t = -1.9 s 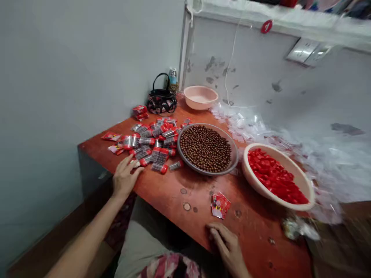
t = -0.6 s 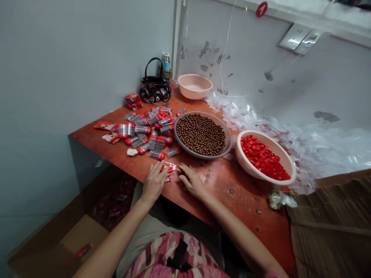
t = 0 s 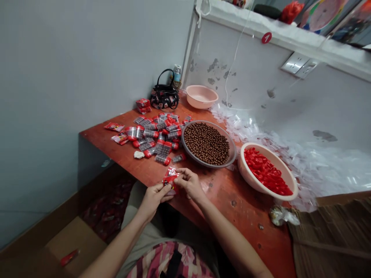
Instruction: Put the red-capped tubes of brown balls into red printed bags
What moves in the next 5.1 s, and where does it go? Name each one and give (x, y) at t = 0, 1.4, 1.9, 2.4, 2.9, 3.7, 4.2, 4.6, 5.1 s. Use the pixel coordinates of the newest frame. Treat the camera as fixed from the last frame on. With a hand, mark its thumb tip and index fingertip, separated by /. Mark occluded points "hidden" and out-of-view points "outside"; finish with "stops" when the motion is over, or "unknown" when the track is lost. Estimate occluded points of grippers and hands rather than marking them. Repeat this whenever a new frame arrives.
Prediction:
red printed bag: (169, 179) (163, 177) (164, 177) (169, 172) (171, 172) (168, 172) (167, 176) (164, 181) (115, 190)
red-capped tube of brown balls: (179, 158) (173, 190) (174, 191) (175, 188) (177, 187) (175, 188) (172, 189) (170, 191) (128, 192)
left hand: (170, 186)/(174, 188) (162, 176)/(162, 175) (164, 175)/(164, 175) (172, 179)/(173, 178) (175, 180)/(176, 182) (173, 182)/(174, 184) (170, 186)/(173, 192) (169, 190)/(172, 196) (132, 198)/(139, 194)
right hand: (176, 180)/(176, 173) (176, 199)/(175, 193) (176, 199)/(176, 195) (176, 197)/(176, 192) (178, 195)/(178, 190) (175, 194)/(175, 192) (174, 195)/(174, 195) (172, 197)/(175, 192) (162, 201)/(166, 195)

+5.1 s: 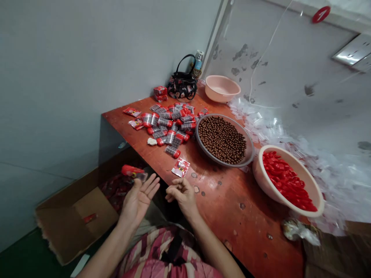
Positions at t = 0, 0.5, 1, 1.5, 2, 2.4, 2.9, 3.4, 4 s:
red printed bag: hidden hidden (181, 169) (162, 172) (150, 169) (159, 164) (163, 164) (165, 163) (170, 163)
red-capped tube of brown balls: (173, 152) (173, 152) (173, 152) (172, 152) (171, 152) (168, 180) (171, 179) (174, 175) (174, 176)
left hand: (142, 180)/(150, 178) (183, 171)/(187, 164) (178, 173)/(177, 162) (162, 173)/(163, 173) (149, 169)/(149, 169) (157, 164)/(156, 163) (164, 165)/(164, 168) (170, 171)/(171, 174) (175, 174)/(175, 177)
right hand: (170, 189)/(174, 184) (191, 184)/(190, 184) (187, 169)/(190, 161) (172, 154)/(164, 151) (171, 155)/(167, 148) (168, 187)/(167, 182) (171, 185)/(170, 184) (172, 183)/(173, 182) (175, 181)/(174, 185)

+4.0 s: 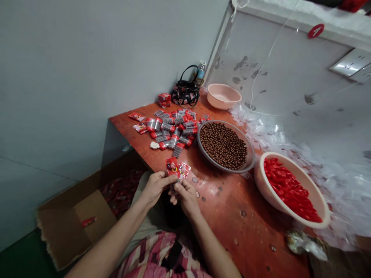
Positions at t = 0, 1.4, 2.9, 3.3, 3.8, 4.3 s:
red printed bag: (172, 167) (165, 173) hidden hidden hidden hidden
red printed bag: hidden hidden (174, 174) (158, 171) (162, 165) (170, 162)
red-capped tube of brown balls: (178, 150) (178, 150) (178, 150) (177, 150) (173, 176) (175, 177)
right hand: (176, 184)/(175, 189) (176, 183)/(178, 184) (180, 166)/(180, 162) (176, 151)/(181, 151) (175, 183)/(176, 183) (177, 183)/(178, 182)

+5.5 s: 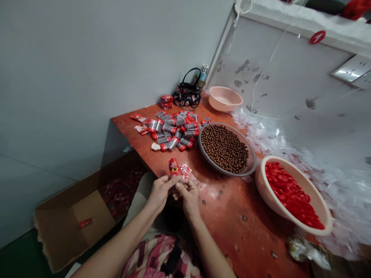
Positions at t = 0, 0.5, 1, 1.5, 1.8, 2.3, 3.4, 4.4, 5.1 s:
red printed bag: (174, 167) (171, 166) (168, 168) (137, 166) hidden hidden hidden hidden hidden
red-capped tube of brown balls: (176, 181) (172, 182) (171, 183) (144, 174) hidden hidden hidden hidden hidden
red printed bag: hidden hidden hidden hidden hidden (187, 172) (156, 169) (168, 174) (174, 170)
red-capped tube of brown balls: (181, 146) (181, 146) (181, 146) (181, 146) (181, 146) (181, 146) (177, 150) (189, 177) (181, 183)
left hand: (178, 178)/(179, 181) (170, 173)/(173, 177) (171, 177)/(174, 180) (146, 178)/(148, 177) (175, 177)/(175, 166) (183, 176)/(185, 167) (153, 168)/(153, 169) (168, 171)/(167, 174) (174, 171)/(174, 171)
right hand: (178, 184)/(180, 184) (176, 186)/(175, 184) (175, 186)/(175, 185) (175, 182)/(178, 180) (192, 179)/(190, 182) (190, 173)/(193, 167) (175, 154)/(176, 151) (190, 180)/(187, 180) (182, 188)/(181, 188)

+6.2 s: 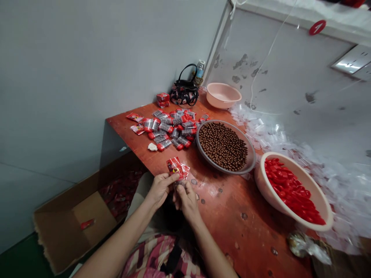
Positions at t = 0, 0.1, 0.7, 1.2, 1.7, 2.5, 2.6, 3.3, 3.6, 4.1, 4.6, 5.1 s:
red printed bag: (174, 167) (174, 166) (172, 166) (171, 168) (169, 169) (164, 170) (161, 169) hidden hidden hidden hidden hidden
red-capped tube of brown balls: (180, 181) (180, 181) (179, 180) (177, 181) (174, 182) (169, 186) (166, 185) hidden hidden hidden hidden hidden
red printed bag: hidden hidden hidden hidden hidden hidden hidden hidden hidden (175, 174) (150, 175) (153, 166)
red-capped tube of brown balls: (163, 144) (163, 144) (163, 144) (163, 144) (163, 144) (163, 144) (163, 144) (163, 144) (163, 144) (163, 144) (161, 143) (170, 177)
left hand: (179, 176)/(180, 181) (179, 176)/(180, 181) (178, 176)/(179, 177) (177, 179)/(177, 182) (174, 179)/(175, 181) (167, 179)/(170, 181) (166, 179)/(170, 181) (161, 180)/(159, 169) (182, 176)/(185, 168) (172, 175)/(175, 174) (151, 174)/(151, 176) (152, 167)/(152, 167)
right hand: (181, 185)/(178, 188) (181, 185)/(178, 188) (178, 185)/(177, 186) (178, 184)/(176, 189) (175, 187)/(175, 190) (174, 191)/(170, 187) (174, 191)/(171, 186) (186, 183)/(186, 185) (191, 181)/(190, 182) (179, 172)/(180, 163) (165, 144)/(161, 143) (175, 179)/(170, 178)

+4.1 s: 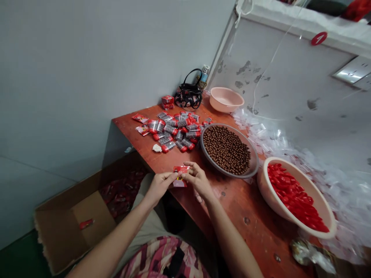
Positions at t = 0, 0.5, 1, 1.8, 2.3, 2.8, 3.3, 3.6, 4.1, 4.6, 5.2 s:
red printed bag: (180, 175) (155, 176) (158, 167) (170, 166) (173, 164) (175, 165) (174, 167) (173, 168) (176, 175) (179, 173) (172, 166)
red-capped tube of brown balls: (168, 146) (166, 145) (174, 178) (179, 181) (179, 179) (182, 178) (179, 181) (176, 185) (175, 193) (175, 191) (174, 186)
left hand: (177, 177)/(180, 176) (156, 175)/(156, 177) (157, 168)/(157, 168) (168, 167)/(169, 167) (174, 170)/(176, 174) (181, 175)/(183, 177) (180, 175)/(182, 180) (176, 176)/(178, 181) (178, 182)/(179, 188) (178, 180)/(180, 183) (178, 173)/(181, 175)
right hand: (184, 174)/(185, 165) (170, 146)/(166, 144) (180, 180)/(175, 180) (183, 183)/(179, 183) (183, 183)/(179, 180) (186, 182)/(182, 180) (183, 183)/(179, 182) (181, 184)/(177, 184) (186, 169)/(182, 174) (186, 170)/(184, 175) (177, 189)/(176, 185)

